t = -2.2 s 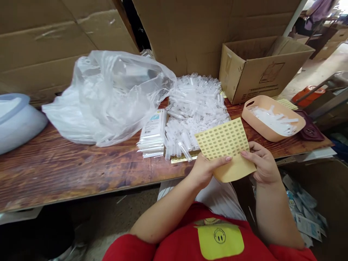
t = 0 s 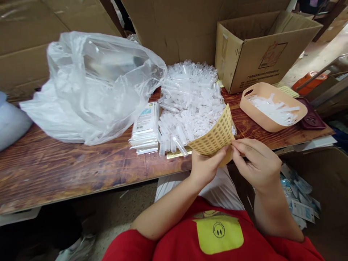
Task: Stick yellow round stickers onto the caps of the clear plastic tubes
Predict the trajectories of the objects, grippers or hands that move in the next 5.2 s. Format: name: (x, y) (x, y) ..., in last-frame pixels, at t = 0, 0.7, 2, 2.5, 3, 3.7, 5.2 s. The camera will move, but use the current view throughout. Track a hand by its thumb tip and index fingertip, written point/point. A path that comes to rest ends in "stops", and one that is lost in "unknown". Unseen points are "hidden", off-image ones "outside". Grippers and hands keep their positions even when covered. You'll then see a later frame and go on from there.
yellow sticker sheet: (216, 138) (215, 136) (218, 139) (232, 141) (221, 140) (219, 136) (213, 133)
left hand: (231, 146)/(225, 139) (229, 145)/(223, 135) (225, 144)/(216, 131) (235, 176)/(225, 180) (211, 112)/(208, 106) (210, 103)/(211, 99) (186, 206)/(185, 208)
right hand: (237, 149)/(229, 145) (238, 146)/(235, 145) (247, 140)/(248, 140) (249, 139)/(250, 139) (237, 138)/(239, 138) (234, 137)/(234, 138) (193, 216)/(161, 217)

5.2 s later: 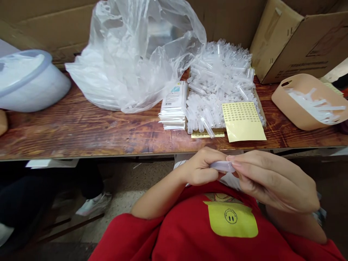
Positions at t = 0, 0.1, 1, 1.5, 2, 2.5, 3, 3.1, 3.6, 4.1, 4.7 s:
yellow sticker sheet: (243, 121) (243, 121) (243, 121) (243, 121) (243, 121) (243, 121) (243, 121) (243, 121) (243, 121) (252, 109) (264, 112)
clear plastic tube: (222, 167) (219, 169) (218, 164) (232, 173) (225, 120) hidden hidden hidden hidden hidden hidden
clear plastic tube: hidden hidden hidden hidden (220, 167) (196, 152) (210, 129) (221, 135) (229, 151) (251, 135) (246, 135)
left hand: (219, 176)/(218, 178) (217, 178)/(215, 179) (216, 178)/(212, 181) (219, 185)/(220, 187) (227, 174)/(235, 174) (196, 147)/(200, 141) (207, 126)/(201, 127) (216, 135)/(209, 136) (243, 156)/(234, 159) (258, 127)/(248, 137) (255, 126)/(256, 121)
right hand: (240, 180)/(231, 167) (236, 182)/(226, 170) (223, 171)/(217, 171) (227, 176)/(223, 168) (226, 126)/(225, 119) (211, 118)/(203, 113) (219, 137)/(218, 125) (225, 141)/(225, 132) (241, 150)/(235, 141) (261, 116)/(268, 115) (259, 124)/(253, 122)

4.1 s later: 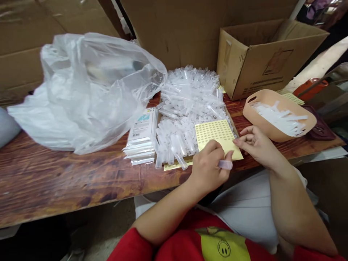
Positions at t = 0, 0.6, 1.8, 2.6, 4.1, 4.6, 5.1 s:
yellow sticker sheet: (218, 138) (223, 144) (239, 128) (237, 126) (215, 130) stops
clear plastic tube: (225, 165) (221, 164) (228, 167) (210, 151) (214, 155) (214, 156) (219, 159)
left hand: (231, 154)/(223, 167) (228, 152)/(228, 147) (231, 149)/(236, 143) (223, 140)/(226, 138) (228, 142)/(232, 139) (228, 143)/(231, 140) (237, 151)/(234, 157)
right hand: (232, 141)/(242, 135) (231, 151)/(227, 147) (238, 147)/(246, 163) (233, 142)/(230, 150) (236, 142)/(230, 138) (235, 142)/(230, 140) (239, 147)/(237, 145)

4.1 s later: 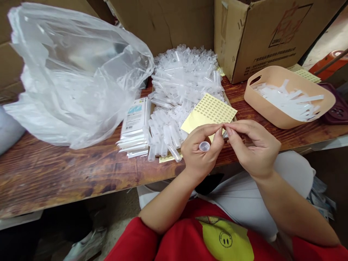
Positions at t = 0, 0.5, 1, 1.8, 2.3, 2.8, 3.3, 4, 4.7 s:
yellow sticker sheet: (209, 116) (209, 116) (209, 116) (209, 116) (209, 116) (209, 116) (209, 116) (209, 116) (205, 123)
clear plastic tube: (204, 146) (205, 148) (211, 151) (211, 157) (210, 156) (207, 159) (210, 159) (152, 143) hidden
left hand: (220, 131)/(225, 127) (221, 132)/(224, 128) (231, 142)/(228, 148) (224, 158)/(213, 165) (221, 158)/(216, 163) (224, 165)/(214, 167) (223, 175)/(224, 176) (209, 179)/(213, 182) (188, 158)/(190, 162)
right hand: (230, 131)/(222, 127) (229, 131)/(222, 129) (233, 136)/(229, 134) (220, 172)/(210, 162) (219, 168)/(206, 161) (211, 168)/(206, 169) (218, 155)/(209, 150) (148, 142)/(147, 144) (216, 126)/(216, 128)

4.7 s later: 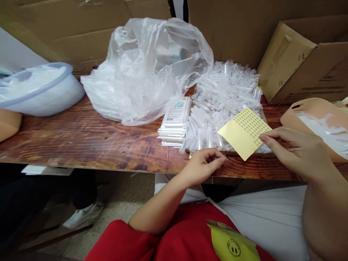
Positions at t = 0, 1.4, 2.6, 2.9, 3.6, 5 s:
yellow sticker sheet: (245, 133) (271, 133) (277, 137) (278, 135) (269, 129) (269, 129)
small round sticker: hidden hidden hidden (270, 153) (274, 149) (279, 149)
left hand: (227, 160)/(224, 164) (268, 170)/(276, 165) (269, 152)/(272, 153) (266, 148)/(268, 150) (269, 147)/(268, 148) (197, 97)/(201, 95)
right hand: (264, 139)/(261, 140) (282, 151)/(273, 156) (272, 155)/(274, 167) (272, 154)/(275, 169) (281, 147)/(276, 146) (283, 149)/(281, 147)

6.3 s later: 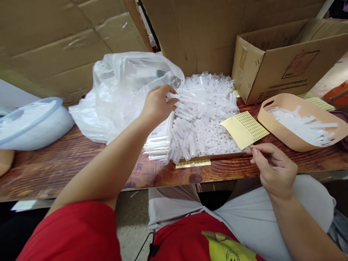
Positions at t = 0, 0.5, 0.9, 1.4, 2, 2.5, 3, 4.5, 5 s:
clear plastic tube: (173, 96) (217, 179) (224, 169) (223, 164) (227, 177) (231, 185) (229, 185) (217, 188) (178, 148)
clear plastic tube: hidden hidden (213, 169) (214, 168) (218, 181) (220, 188) (219, 187) (202, 189) (183, 203)
small round sticker: (249, 150) hidden hidden hidden (236, 175) hidden hidden hidden hidden
left hand: (177, 102)/(176, 96) (216, 183)/(228, 183) (233, 181)/(227, 154) (236, 172)/(245, 171) (233, 190)/(239, 189) (232, 192)/(234, 196) (229, 190)/(233, 195) (215, 201)/(222, 200) (200, 211)/(196, 216)
right hand: (253, 152)/(250, 149) (222, 204)/(217, 210) (224, 204)/(220, 214) (224, 204)/(220, 212) (249, 179)/(243, 177) (243, 199)/(234, 190) (244, 201)/(229, 189) (222, 186)/(216, 181) (178, 143)/(173, 145)

